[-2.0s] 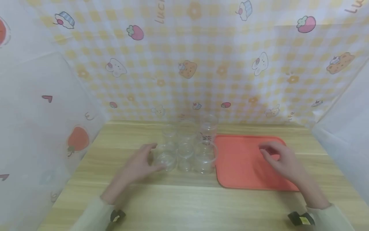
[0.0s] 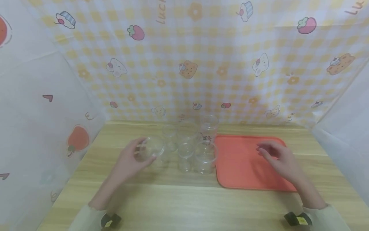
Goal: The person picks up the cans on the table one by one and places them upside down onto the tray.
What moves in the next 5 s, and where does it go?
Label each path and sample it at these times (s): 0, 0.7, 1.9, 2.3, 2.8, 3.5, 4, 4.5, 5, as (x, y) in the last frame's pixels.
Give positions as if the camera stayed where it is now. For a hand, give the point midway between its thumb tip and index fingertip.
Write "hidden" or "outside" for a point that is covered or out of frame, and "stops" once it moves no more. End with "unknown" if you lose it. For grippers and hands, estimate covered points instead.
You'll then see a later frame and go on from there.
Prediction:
short wide clear plastic can: (152, 150) (152, 146) (153, 142) (153, 141) (153, 140) (154, 139) (156, 138) (160, 137) (164, 135)
left hand: (148, 148) (143, 146) (141, 142) (142, 141) (141, 140) (141, 139) (143, 136) (146, 135) (149, 135)
right hand: (257, 149) (256, 149) (258, 147) (257, 147) (255, 147) (253, 146) (250, 143) (249, 140) (247, 138)

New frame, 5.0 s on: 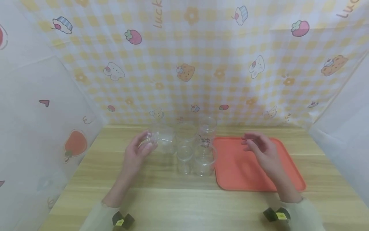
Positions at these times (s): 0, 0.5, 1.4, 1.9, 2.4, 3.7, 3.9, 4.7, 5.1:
short wide clear plastic can: (162, 138) (163, 136) (169, 136) (172, 137) (173, 137) (181, 138) (183, 138) (185, 139) (188, 139)
left hand: (147, 138) (149, 136) (156, 135) (159, 135) (160, 135) (168, 137) (169, 137) (172, 139) (176, 139)
right hand: (245, 139) (242, 137) (235, 136) (232, 137) (233, 138) (224, 138) (222, 137) (213, 139) (210, 139)

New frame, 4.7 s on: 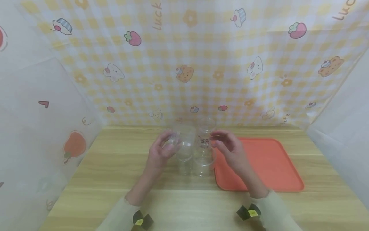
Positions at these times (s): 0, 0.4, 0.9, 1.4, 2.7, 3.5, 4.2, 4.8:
short wide clear plastic can: (184, 139) (187, 139) (192, 140) (193, 141) (210, 136) (222, 139) (227, 140) (231, 140)
left hand: (172, 139) (175, 140) (179, 140) (181, 141) (186, 151) stops
right hand: (213, 139) (210, 139) (205, 139) (200, 139) (215, 136) (228, 137) (233, 139) (238, 139)

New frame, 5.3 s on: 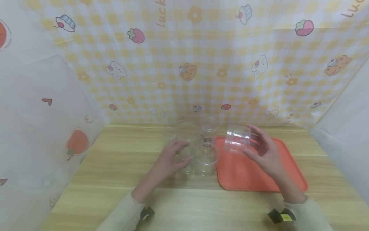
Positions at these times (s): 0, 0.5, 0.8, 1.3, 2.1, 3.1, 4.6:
short wide clear plastic can: (238, 139) (242, 138) (244, 138) (246, 138) (247, 138) (251, 140) (270, 146)
right hand: (245, 139) (249, 139) (252, 138) (253, 138) (255, 138) (257, 139) (268, 138)

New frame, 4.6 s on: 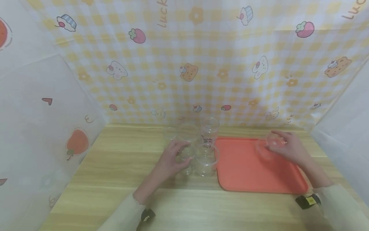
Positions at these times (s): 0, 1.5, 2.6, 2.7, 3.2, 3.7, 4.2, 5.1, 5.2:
tall narrow clear plastic can: (187, 160) (187, 160) (187, 159) (187, 159) (187, 160) (185, 161) (184, 163) (182, 166) (182, 166)
left hand: (189, 153) (189, 153) (190, 154) (190, 155) (189, 154) (187, 154) (183, 153) (176, 152) (175, 152)

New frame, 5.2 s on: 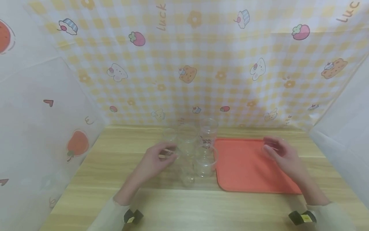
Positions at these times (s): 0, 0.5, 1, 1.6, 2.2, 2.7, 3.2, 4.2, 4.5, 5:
tall narrow clear plastic can: (181, 166) (181, 166) (182, 165) (185, 161) (185, 156) (184, 150) (184, 146) (185, 145) stops
left hand: (175, 152) (172, 151) (171, 149) (171, 147) (171, 144) (168, 140) stops
right hand: (264, 144) (260, 143) (259, 142) (260, 140) (259, 139) (262, 137) (262, 137) (258, 137) (256, 137) (252, 137)

